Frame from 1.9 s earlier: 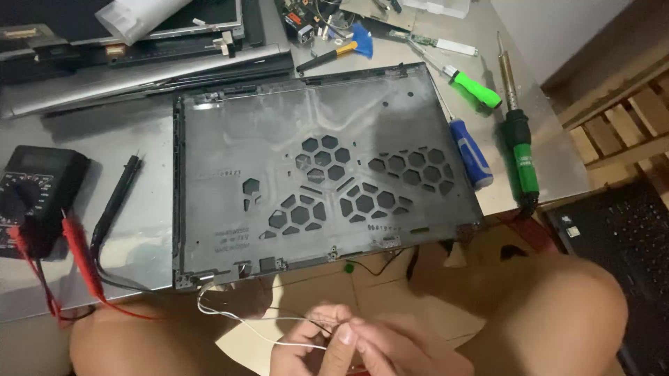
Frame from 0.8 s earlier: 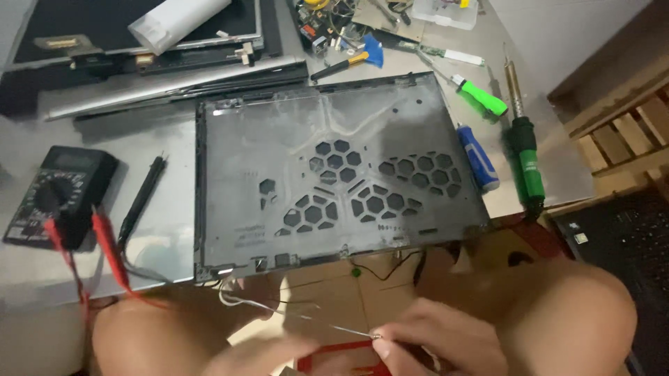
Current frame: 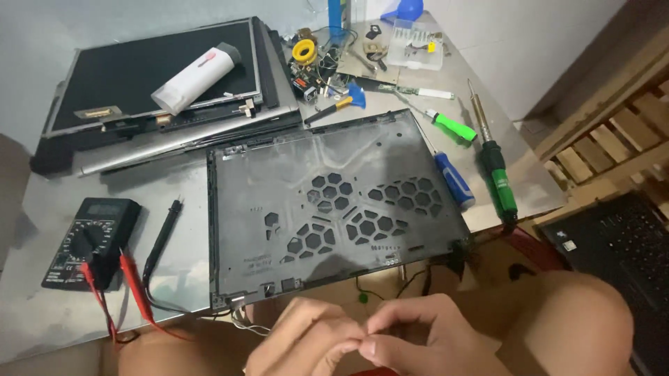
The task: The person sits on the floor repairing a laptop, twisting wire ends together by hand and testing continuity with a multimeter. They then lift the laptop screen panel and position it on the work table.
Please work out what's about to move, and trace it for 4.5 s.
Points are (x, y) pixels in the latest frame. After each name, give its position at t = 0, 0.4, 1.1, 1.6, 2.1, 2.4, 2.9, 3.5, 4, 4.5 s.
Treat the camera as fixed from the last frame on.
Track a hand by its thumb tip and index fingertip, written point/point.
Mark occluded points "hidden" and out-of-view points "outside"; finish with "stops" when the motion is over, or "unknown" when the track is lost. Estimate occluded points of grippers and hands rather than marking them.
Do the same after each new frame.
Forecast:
thin grey wire: (257, 328) (261, 314) (257, 319) (247, 323) (244, 325) (228, 322) (243, 318) hidden hidden hidden
left hand: (365, 336)/(359, 336) (357, 353)/(353, 347) (355, 340)/(351, 344) (343, 334)/(339, 344) (340, 328)/(337, 338) (334, 326)/(332, 333) (346, 324)/(345, 327) (345, 320)/(343, 320) (339, 321)/(333, 324) (330, 311)/(325, 318)
right hand: (370, 350)/(368, 356) (368, 359)/(359, 363) (363, 351)/(357, 356) (355, 352)/(357, 352) (347, 353)/(358, 352) (362, 328)/(339, 334) (363, 340)/(358, 340) (360, 337)/(373, 340) (359, 345)/(372, 346) (344, 344)/(371, 355)

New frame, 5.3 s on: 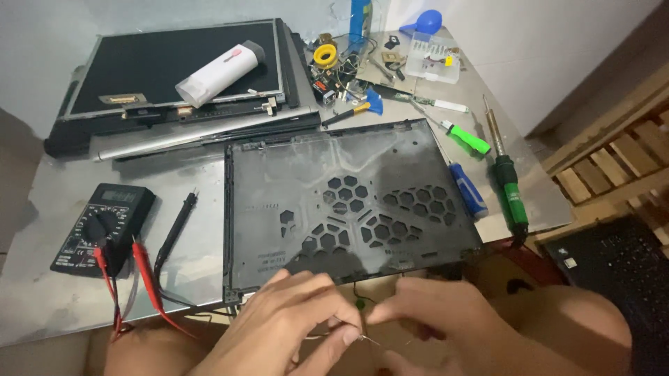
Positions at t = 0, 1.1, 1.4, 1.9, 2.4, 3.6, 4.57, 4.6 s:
thin grey wire: (316, 336) hidden hidden (341, 313) (331, 305) (304, 343) (295, 256) (292, 253)
thin white wire: hidden hidden hidden hidden hidden (279, 338) (284, 265) (281, 264)
left hand: (349, 335)/(344, 337) (344, 315)/(350, 316) (350, 317)/(348, 313) (353, 324)/(346, 335) (351, 319)/(348, 331) (342, 347)/(336, 318) (353, 249)/(362, 241) (352, 247)/(363, 249)
right hand: (391, 356)/(380, 336) (370, 319)/(372, 340) (368, 330)/(386, 338) (378, 334)/(377, 323) (371, 312)/(381, 323) outside (388, 253)/(382, 245) (387, 248)/(382, 241)

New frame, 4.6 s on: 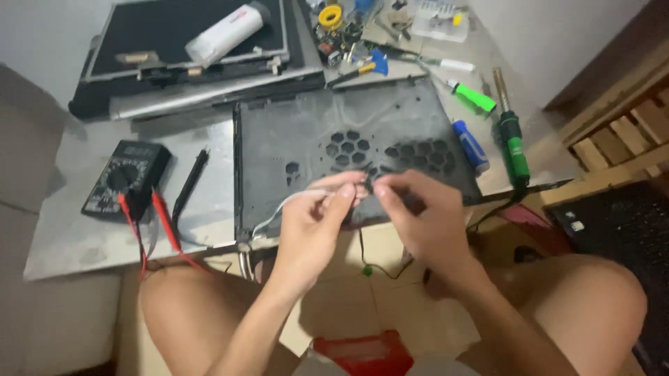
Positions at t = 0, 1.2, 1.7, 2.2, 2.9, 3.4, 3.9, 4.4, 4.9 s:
thin grey wire: (293, 196) (300, 201) (310, 194) (292, 189) (301, 156) (314, 164) (317, 169) (311, 190) (310, 196)
thin white wire: (282, 206) (291, 208) (287, 244) (289, 262) (288, 261) (273, 284) (276, 288) stops
thin black wire: hidden hidden (301, 227) (299, 240) (297, 240) (300, 252) (309, 238) (305, 241) (301, 237)
left hand: (349, 191)/(360, 196) (350, 208)/(362, 211) (342, 240)/(361, 235) (349, 245)/(361, 250) (338, 241)/(352, 247) (341, 268)/(339, 251) (328, 250)/(341, 249) (335, 253)/(338, 251) (329, 250)/(336, 249)
right hand: (382, 194)/(378, 187) (388, 226)/(377, 207) (426, 194)/(391, 164) (365, 187)/(330, 174) (356, 232)/(345, 237) (374, 240)/(362, 240) (363, 250)/(355, 247) (360, 253)/(354, 248) (362, 249)/(360, 241)

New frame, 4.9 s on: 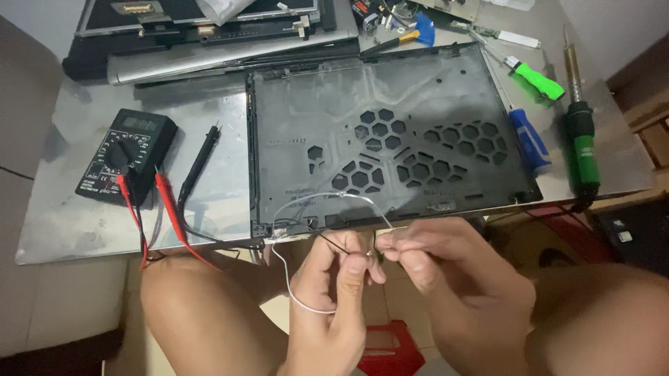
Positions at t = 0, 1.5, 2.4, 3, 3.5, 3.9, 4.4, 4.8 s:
thin grey wire: (343, 194) (264, 345) (286, 348) (318, 366) (333, 352) (333, 352) (334, 360) (279, 345)
thin white wire: (298, 303) (300, 306) (307, 306) (307, 303) (306, 300) (299, 294) (298, 291) (294, 289)
thin black wire: (329, 241) (331, 253) (330, 256) (325, 258) (323, 259) (328, 254) (321, 267) (313, 289)
left hand: (361, 260)/(368, 258) (368, 270)/(373, 264) (362, 270)/(367, 261) (365, 272)/(368, 265) (358, 273)/(368, 263) (358, 269)/(367, 262) (368, 275)/(371, 258) (368, 283)/(373, 277)
right hand: (403, 264)/(400, 254) (391, 293)/(393, 282) (377, 277)/(384, 260) (374, 287)/(383, 278) (373, 291)/(378, 281) (372, 287)/(378, 277) (377, 283)/(384, 274) (371, 289)/(378, 279)

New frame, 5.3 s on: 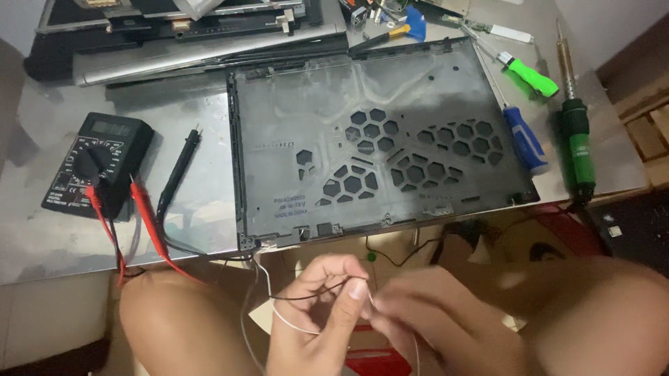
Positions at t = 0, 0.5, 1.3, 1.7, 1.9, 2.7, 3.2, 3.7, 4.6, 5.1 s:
thin grey wire: (253, 355) (314, 294) (316, 302) (374, 325) (305, 277) (292, 281) stops
thin white wire: (282, 319) (316, 298) (319, 306) (340, 283) stops
thin black wire: (303, 298) (343, 289) (336, 296) (343, 286) (348, 278) stops
left hand: (364, 289)/(368, 281) (374, 321)/(374, 318) (363, 330)/(365, 324) (375, 351)/(362, 329) (403, 355)/(399, 354) (375, 354)/(379, 354) (375, 348)/(379, 351) (369, 353)/(371, 356) (370, 348)/(375, 353) (377, 334)/(377, 344)
right hand: (376, 329)/(381, 307) (461, 313)/(456, 302) (381, 339)/(384, 333) (412, 362)/(405, 360) (413, 371)/(409, 367) (404, 361)/(398, 349) (399, 350)/(397, 344) (390, 361)/(399, 348) (402, 339)/(402, 331) (392, 351)/(397, 351)

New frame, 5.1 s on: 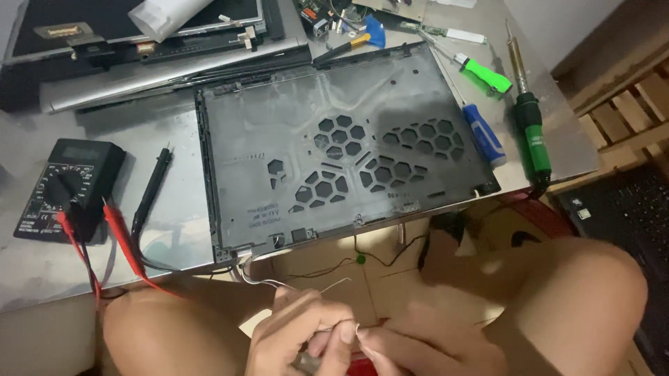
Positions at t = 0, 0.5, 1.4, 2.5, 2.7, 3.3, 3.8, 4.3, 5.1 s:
thin grey wire: (267, 282) (266, 285) (266, 281) (251, 285) (257, 286) (267, 286) (253, 280) stops
left hand: (352, 330)/(352, 339) (350, 339)/(352, 346) (342, 340)/(347, 345) (347, 320)/(347, 329) (352, 328)/(350, 333) (346, 340)/(349, 346) (352, 330)/(354, 330) (359, 338)/(361, 337) (378, 341)/(376, 334)
right hand: (367, 344)/(370, 343) (371, 357)/(366, 343) (372, 330)/(365, 328) (365, 338)/(362, 360) (362, 337)/(365, 355) (369, 347)/(361, 336) (377, 335)/(373, 331) (376, 341)/(376, 337) (388, 350)/(383, 344)

